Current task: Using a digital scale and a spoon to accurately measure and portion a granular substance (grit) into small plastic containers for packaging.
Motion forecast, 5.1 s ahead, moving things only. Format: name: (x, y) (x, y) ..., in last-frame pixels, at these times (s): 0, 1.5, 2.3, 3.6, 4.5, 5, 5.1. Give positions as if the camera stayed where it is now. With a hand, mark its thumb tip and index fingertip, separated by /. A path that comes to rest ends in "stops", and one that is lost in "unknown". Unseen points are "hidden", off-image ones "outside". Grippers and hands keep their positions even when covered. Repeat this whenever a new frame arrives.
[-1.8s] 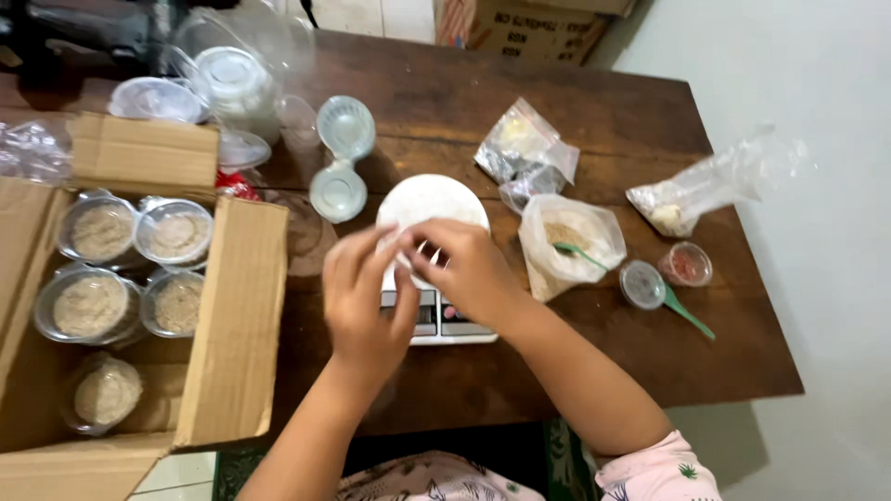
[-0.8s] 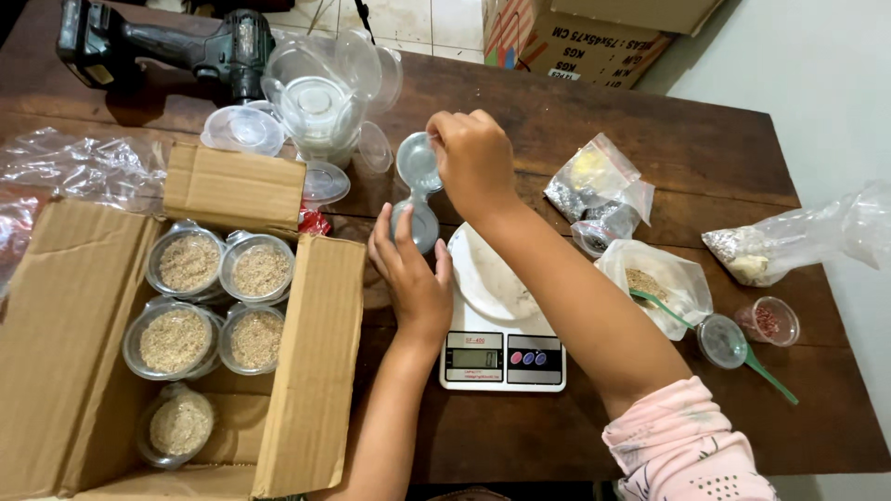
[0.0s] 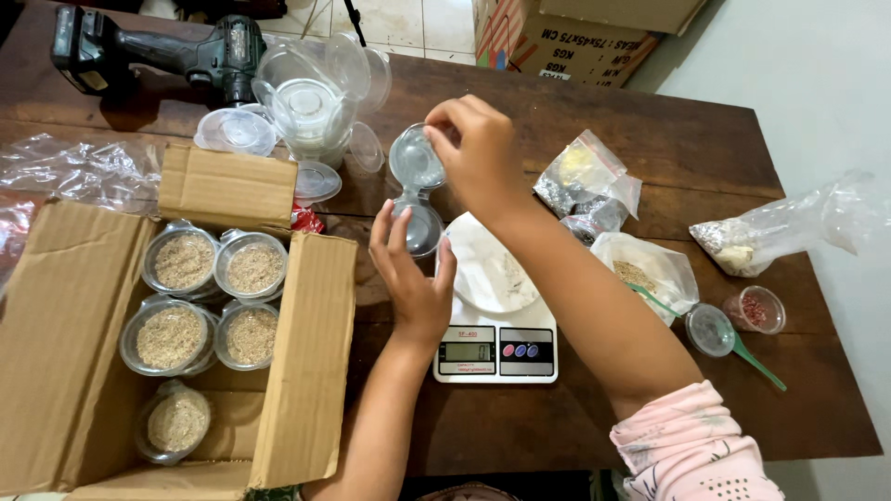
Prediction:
small clear plastic cup with hinged lid: (416, 164) (519, 264) (523, 249) stops
left hand: (442, 237)/(409, 211) (537, 297)/(505, 243) (511, 283)/(490, 230) (515, 282)/(497, 241) stops
right hand: (426, 132)/(428, 126) (546, 261)/(547, 276) (706, 291)/(712, 284) (672, 292)/(659, 292) (688, 294)/(680, 288) (701, 301)/(694, 295) (705, 302)/(698, 296)

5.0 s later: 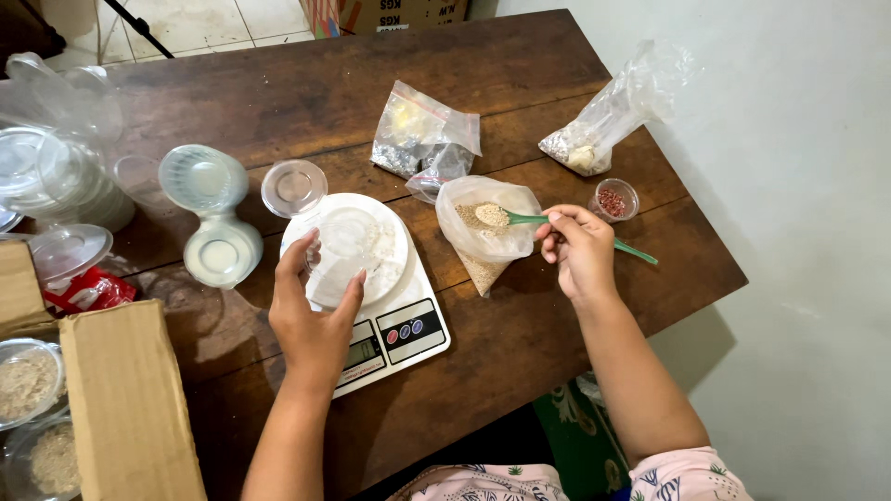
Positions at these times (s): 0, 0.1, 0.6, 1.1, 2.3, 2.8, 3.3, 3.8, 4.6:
green plastic spoon: (521, 218) (523, 217) (490, 214) (386, 233) (356, 240) (354, 253) (365, 239) (536, 195) (507, 224)
left hand: (360, 273)/(305, 237) (360, 273)/(308, 236) (365, 278)/(316, 236) (365, 279)/(314, 233) (362, 266)/(307, 219) (363, 272)/(306, 222) (372, 275)/(304, 224) (380, 288)/(373, 264) (485, 315)/(487, 287)
right hand: (552, 215)/(546, 212) (556, 214)/(549, 211) (526, 205)/(521, 201) (411, 222)/(399, 223) (394, 246)/(370, 248) (389, 251)/(369, 262) (409, 243)/(386, 250) (575, 191)/(565, 190) (526, 216)/(515, 216)

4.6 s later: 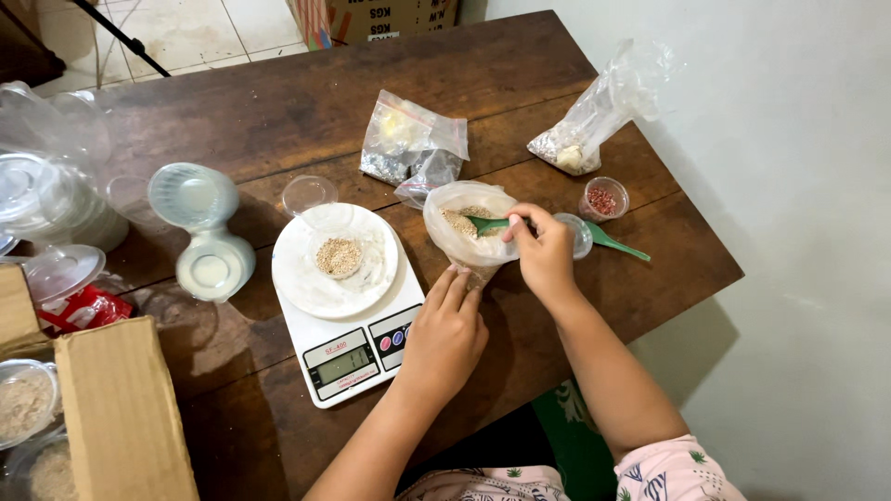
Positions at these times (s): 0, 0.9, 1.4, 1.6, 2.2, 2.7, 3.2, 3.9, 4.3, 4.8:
green plastic spoon: (494, 224) (509, 216) (456, 209) (401, 217) (357, 230) (336, 240) (340, 251) (340, 248) (341, 247) (527, 189)
left hand: (475, 315)/(476, 287) (410, 314)/(425, 286) (290, 285)/(281, 250) (292, 288)/(283, 253) (291, 288)/(285, 252) (341, 283)/(294, 244) (338, 277)/(295, 240) (333, 280)/(292, 243) (335, 281)/(292, 241) (367, 292)/(360, 262)
right hand: (513, 216)/(502, 216) (539, 212)/(533, 207) (490, 199)/(484, 193) (432, 201)/(425, 197) (384, 217)/(374, 224) (373, 244)/(350, 250) (376, 250)/(357, 260) (382, 252)/(356, 260) (380, 252)/(359, 258) (570, 189)/(565, 187)

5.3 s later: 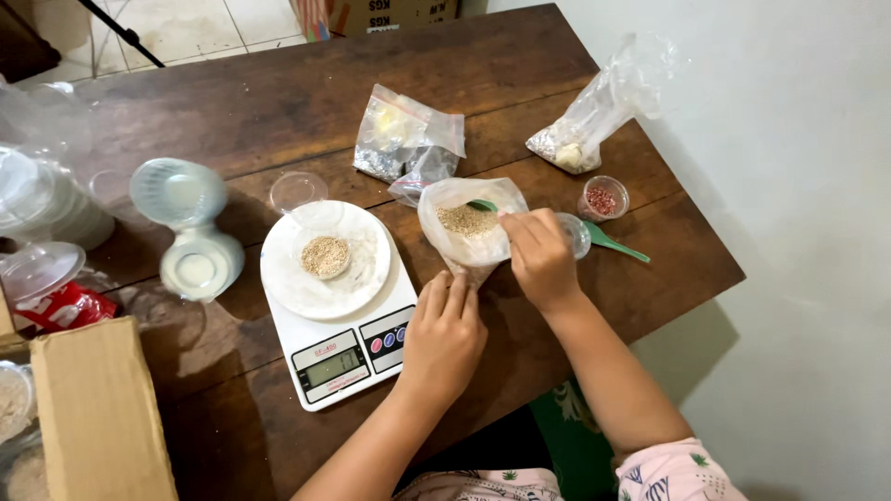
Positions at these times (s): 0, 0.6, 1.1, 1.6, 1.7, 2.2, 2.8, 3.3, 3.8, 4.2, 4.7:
green plastic spoon: (491, 209) (487, 230) (491, 228) (497, 223) (501, 221) (507, 222) (462, 212) (359, 237) (338, 237) (328, 244) (315, 253)
left hand: (471, 312)/(473, 287) (461, 312)/(459, 284) (463, 314)/(460, 286) (463, 315)/(460, 287) (465, 315)/(462, 288) (465, 315)/(464, 288) (286, 293)/(259, 251) (285, 301)/(263, 247) (285, 302)/(270, 248) (325, 289)/(277, 241) (328, 276)/(277, 238)
right hand: (511, 223)/(497, 217) (504, 229)/(498, 230) (516, 223)/(510, 221) (530, 220)/(524, 215) (534, 220)/(529, 214) (540, 219)/(533, 214) (500, 202)/(493, 195) (389, 224)/(382, 220) (370, 239)/(362, 240) (369, 247)/(350, 257) (349, 259)/(331, 268)

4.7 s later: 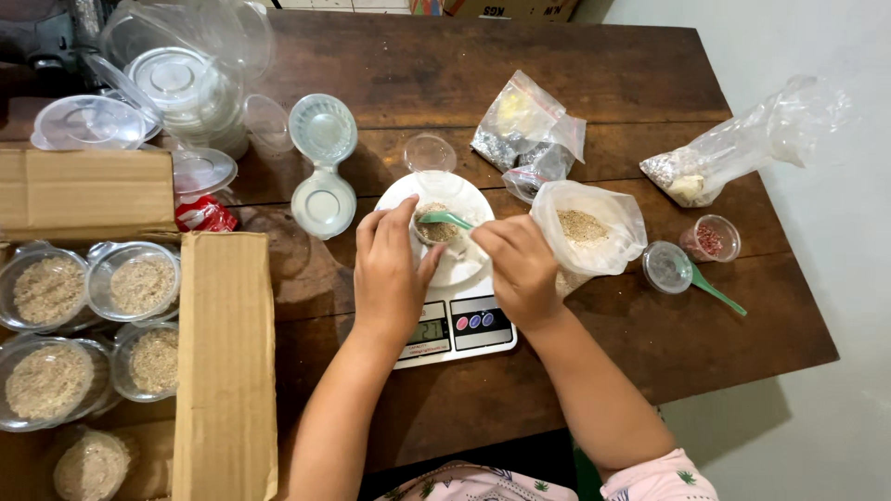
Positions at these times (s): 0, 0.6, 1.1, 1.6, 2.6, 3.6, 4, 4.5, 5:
green plastic spoon: (455, 220) (466, 225) (462, 215) (457, 230) (470, 234) (647, 224) (613, 249) (610, 220) (606, 243)
left hand: (440, 245)/(412, 197) (435, 247)/(411, 196) (435, 248)/(412, 199) (434, 252)/(412, 198) (434, 249)/(412, 200) (540, 310)/(551, 285) (558, 313)/(563, 274) stops
right hand: (487, 233)/(464, 238) (504, 238)/(477, 241) (503, 234)/(473, 234) (499, 239)/(469, 247) (505, 244)/(477, 249) (668, 228)/(669, 222) (636, 254)/(634, 256) (634, 239)/(620, 240) (630, 248)/(625, 244)

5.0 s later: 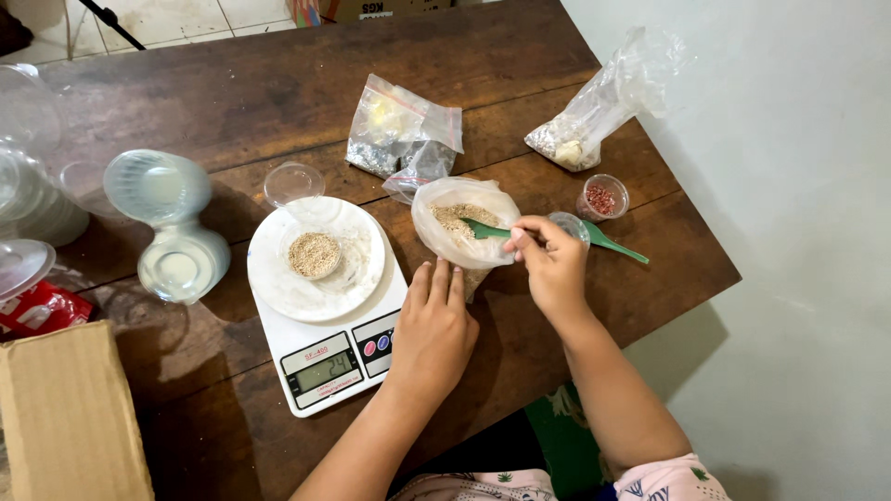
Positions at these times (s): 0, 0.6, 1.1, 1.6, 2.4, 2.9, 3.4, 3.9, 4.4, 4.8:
green plastic spoon: (493, 231) (488, 224) (501, 221) (509, 221) (452, 206) (354, 234) (343, 243) (331, 238) (318, 236) (313, 240)
left hand: (462, 313)/(458, 270) (463, 312)/(458, 271) (460, 314)/(457, 272) (460, 314)/(457, 271) (268, 293)/(245, 254) (306, 294)/(259, 239) (316, 292)/(268, 235) (311, 292)/(265, 236) (318, 287)/(267, 235) (323, 280)/(274, 235)
right hand: (516, 230)/(509, 228) (510, 218)/(509, 213) (536, 219)/(533, 213) (541, 217)/(539, 214) (493, 198)/(493, 188) (389, 218)/(387, 215) (374, 232)/(371, 231) (369, 235)/(363, 235) (363, 245)/(346, 257) (358, 252)/(339, 263)

